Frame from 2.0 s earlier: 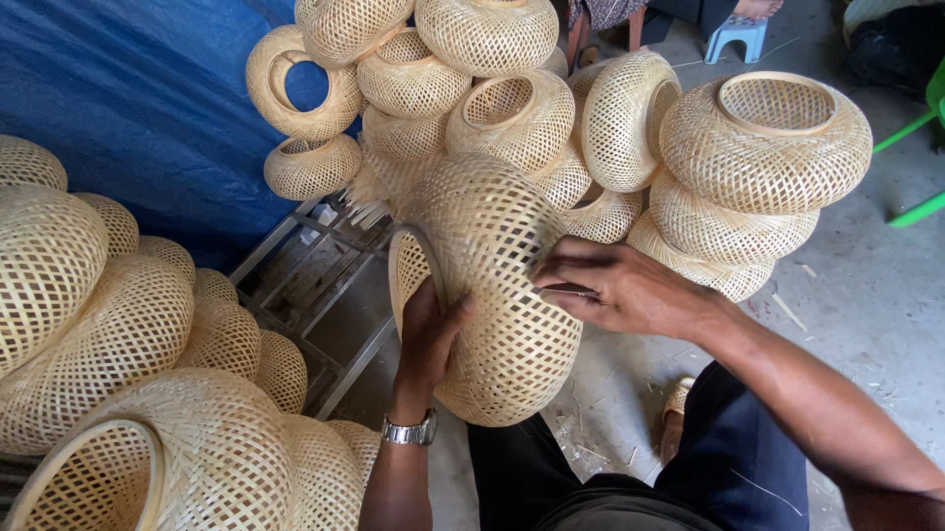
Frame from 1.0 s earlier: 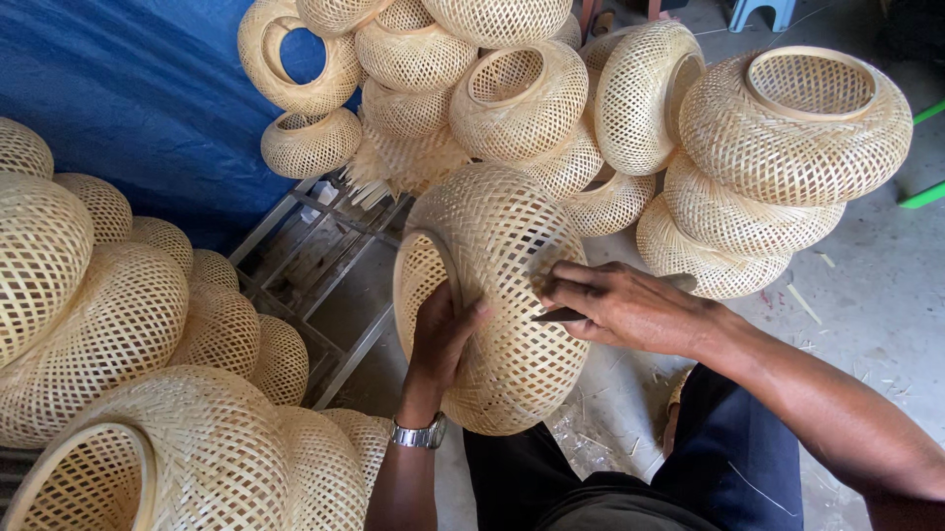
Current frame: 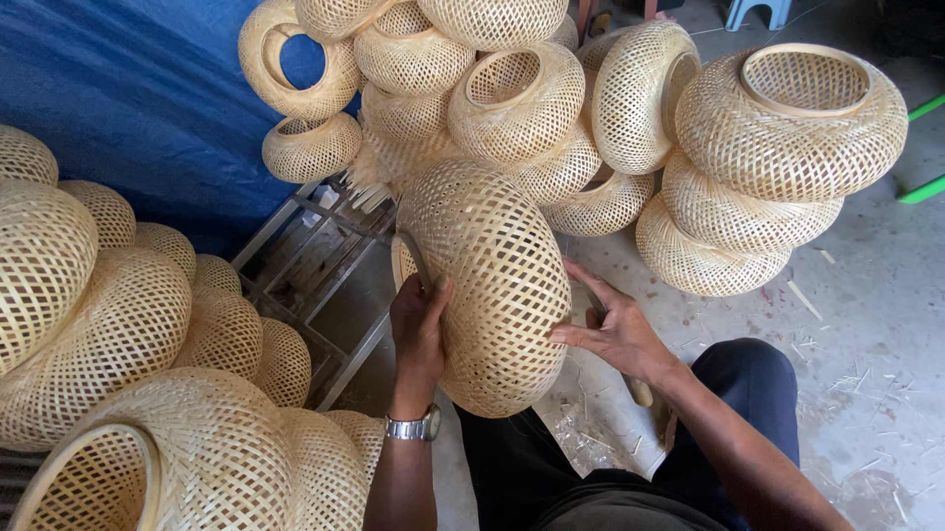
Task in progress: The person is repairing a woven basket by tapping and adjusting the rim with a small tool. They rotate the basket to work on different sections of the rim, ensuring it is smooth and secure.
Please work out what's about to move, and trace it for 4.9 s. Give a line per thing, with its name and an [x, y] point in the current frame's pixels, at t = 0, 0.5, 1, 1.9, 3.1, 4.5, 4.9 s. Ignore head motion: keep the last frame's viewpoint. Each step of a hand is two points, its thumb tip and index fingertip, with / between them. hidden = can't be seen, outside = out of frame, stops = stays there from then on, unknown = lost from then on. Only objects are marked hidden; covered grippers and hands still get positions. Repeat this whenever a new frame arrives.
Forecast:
round woven bamboo basket: [484, 286] [487, 281] [460, 285] [474, 303] [481, 311] [477, 327] [473, 327]
wooden-handled knife: [617, 350] [608, 320] [602, 299] [637, 340] [701, 348] [621, 323] [620, 323]
left hand: [437, 284]/[449, 272] [446, 294]/[453, 274] [462, 313]/[455, 300] [405, 338]/[434, 310] [408, 256]/[417, 243] [484, 299]/[508, 283] [501, 289]/[512, 266]
right hand: [553, 339]/[564, 261] [555, 346]/[545, 294] [553, 314]/[551, 279] [561, 345]/[570, 243] [593, 345]/[593, 280] [577, 374]/[587, 256] [579, 376]/[587, 257]

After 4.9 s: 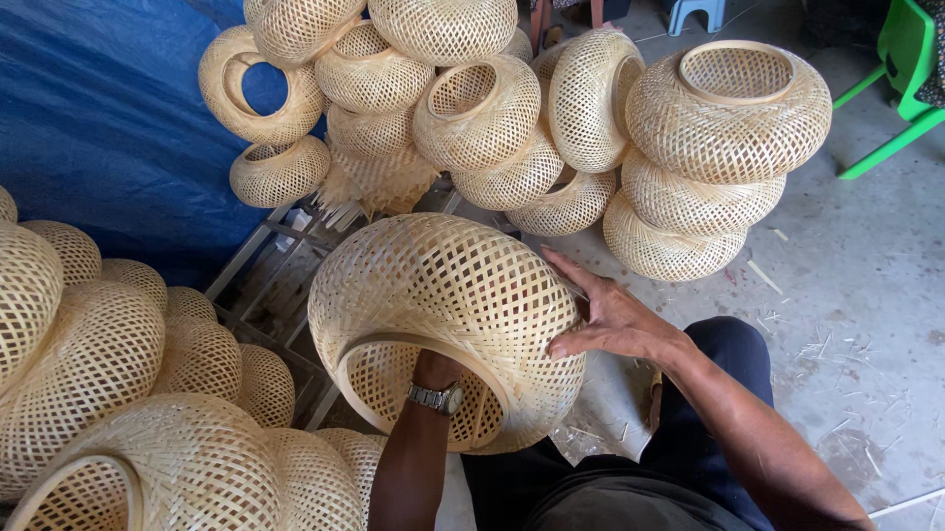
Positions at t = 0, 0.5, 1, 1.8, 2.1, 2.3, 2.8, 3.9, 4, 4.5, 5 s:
wooden-handled knife: [585, 308] [583, 306] [584, 305] [651, 359] [646, 418] [655, 393] [639, 295] [648, 324] [641, 317] stops
left hand: [472, 290]/[480, 267] [490, 302]/[490, 277] [495, 337]/[490, 309] [486, 340]/[488, 319] [489, 339]/[490, 313] [487, 341]/[490, 314] [485, 342]/[494, 316] [484, 339]/[486, 317] [488, 339]/[487, 312] stops
right hand: [550, 363]/[549, 250] [548, 360]/[548, 249] [549, 357]/[549, 247] [624, 277]/[601, 290] [639, 345]/[610, 361] [631, 332]/[612, 347] [548, 336]/[509, 284] [573, 335]/[521, 297] [551, 341]/[520, 274] [536, 347]/[494, 279] [536, 351]/[493, 285]

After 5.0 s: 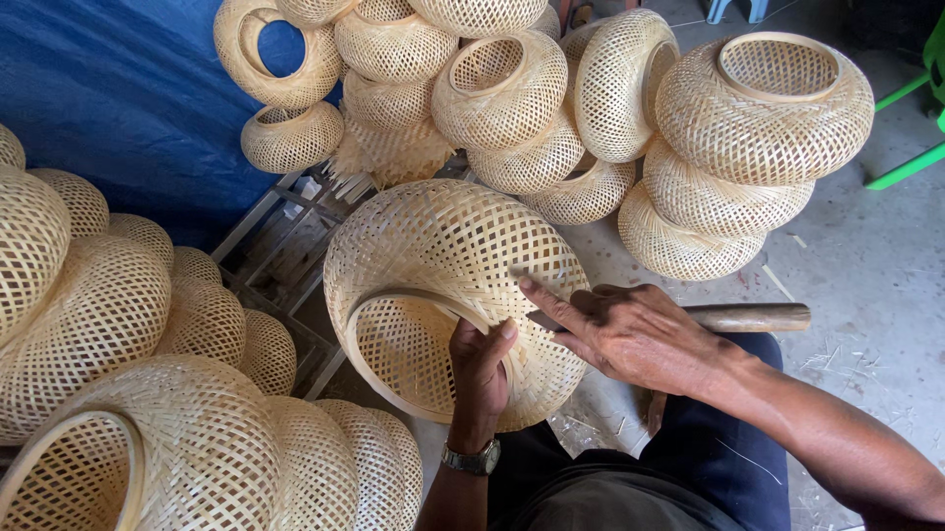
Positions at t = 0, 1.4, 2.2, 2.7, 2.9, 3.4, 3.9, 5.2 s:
round woven bamboo basket: [458, 302] [450, 304] [451, 303] [452, 304] [460, 308] [489, 306] [457, 291] [479, 299]
wooden-handled knife: [672, 319] [657, 357] [634, 354] [620, 273] [615, 245] [661, 302] [606, 302] [628, 306]
left hand: [507, 327]/[503, 297] [490, 320]/[487, 296] [499, 315]/[492, 285] [499, 319]/[497, 292] [512, 331]/[509, 301] [426, 288]/[437, 272] [445, 254]/[440, 221] [508, 290]/[496, 248]
right hand: [561, 345]/[524, 273] [580, 357]/[547, 339] [542, 354]/[523, 310] [575, 279]/[568, 240] [572, 259]/[583, 216] [584, 282]/[580, 229] [569, 327]/[558, 277] [557, 356]/[537, 319]

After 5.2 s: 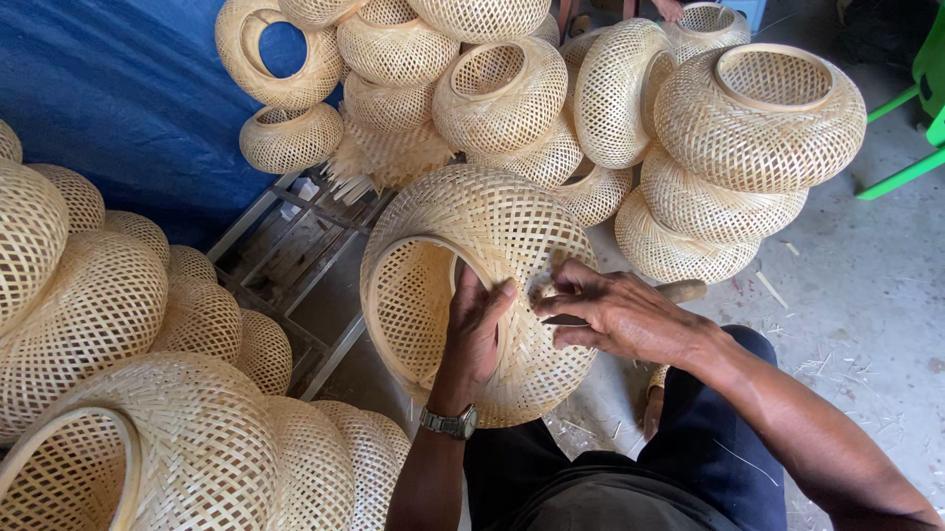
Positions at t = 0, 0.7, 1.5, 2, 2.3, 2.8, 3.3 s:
wooden-handled knife: [628, 304] [622, 265] [630, 265] [637, 285] [638, 297] [627, 297] [611, 302]
left hand: [509, 287]/[498, 246] [515, 300]/[500, 246] [516, 301]/[510, 248] [521, 309]/[491, 249] [521, 307]/[485, 246] [522, 307]/[485, 245] [499, 301]/[489, 245]
right hand: [557, 352]/[538, 316] [597, 287]/[544, 296] [579, 308]/[563, 297] [580, 305]/[562, 280] [577, 320]/[557, 299] [560, 333]/[541, 310] [559, 329]/[544, 310]

